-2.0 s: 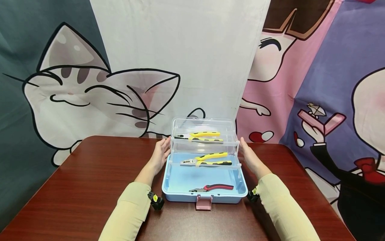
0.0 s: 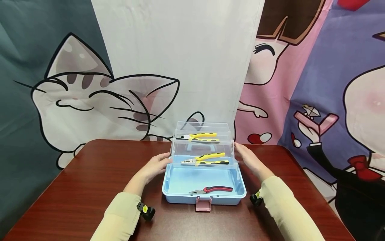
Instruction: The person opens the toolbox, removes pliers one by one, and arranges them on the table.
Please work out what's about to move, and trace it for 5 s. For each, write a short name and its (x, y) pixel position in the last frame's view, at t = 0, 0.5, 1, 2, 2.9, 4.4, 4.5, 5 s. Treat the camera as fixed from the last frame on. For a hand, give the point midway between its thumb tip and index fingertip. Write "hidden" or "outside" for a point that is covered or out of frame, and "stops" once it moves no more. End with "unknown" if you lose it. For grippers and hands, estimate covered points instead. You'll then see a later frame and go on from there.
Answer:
yellow and black pliers: (199, 138) (199, 138) (199, 138) (196, 137) (199, 138) (202, 135) (202, 135) (206, 135)
left hand: (170, 157) (169, 170) stops
right hand: (234, 144) (233, 139) (220, 140) (206, 141) (205, 140) (207, 139) (208, 139) (212, 139)

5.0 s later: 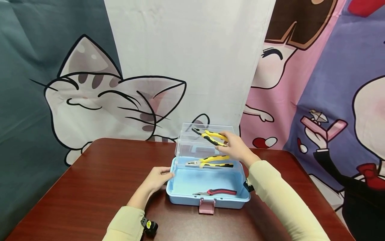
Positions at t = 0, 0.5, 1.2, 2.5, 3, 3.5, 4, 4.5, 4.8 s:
yellow and black pliers: (211, 137) (215, 137) (222, 140) (237, 149) (240, 150) (245, 150) (249, 150) (254, 152) (255, 156)
right hand: (216, 141) (221, 142) (230, 146) (242, 155) (245, 157) (251, 158) (255, 159) (259, 162) (260, 165)

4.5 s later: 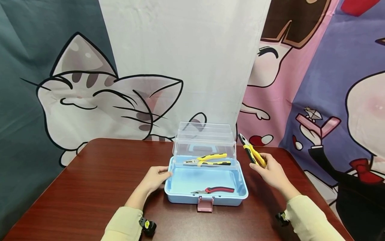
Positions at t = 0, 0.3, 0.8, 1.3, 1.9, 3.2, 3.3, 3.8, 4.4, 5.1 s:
yellow and black pliers: (251, 150) (252, 154) (253, 158) (253, 162) (254, 165) (253, 170) (253, 170) (252, 172) stops
right hand: (256, 159) (257, 162) (257, 166) (258, 171) (260, 174) (260, 178) (260, 179) (258, 183) (256, 187) (254, 188)

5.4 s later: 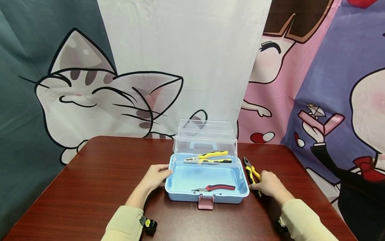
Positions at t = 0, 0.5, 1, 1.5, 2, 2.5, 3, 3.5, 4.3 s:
right hand: (255, 187) (256, 183) (255, 176) (254, 172) (253, 168) (249, 165) (244, 161) (240, 160) (235, 158)

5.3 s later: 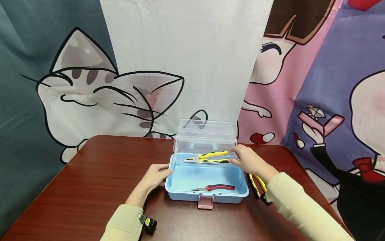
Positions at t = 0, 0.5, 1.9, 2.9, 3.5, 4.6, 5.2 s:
yellow and black pliers: (207, 158) (207, 158) (205, 156) (206, 157) (206, 157) (216, 156) (219, 155)
right hand: (229, 157) (221, 158) (213, 157) (212, 161) (212, 162) (223, 161) (225, 161)

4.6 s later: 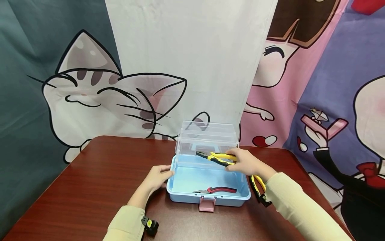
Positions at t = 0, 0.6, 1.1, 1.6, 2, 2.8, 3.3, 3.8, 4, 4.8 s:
yellow and black pliers: (218, 158) (221, 157) (224, 158) (226, 159) (229, 160) (233, 162) (237, 163) (242, 164) (244, 165) (250, 166)
right hand: (225, 163) (227, 164) (230, 164) (233, 165) (236, 166) (240, 168) (243, 170) (247, 170) (250, 171) (256, 173)

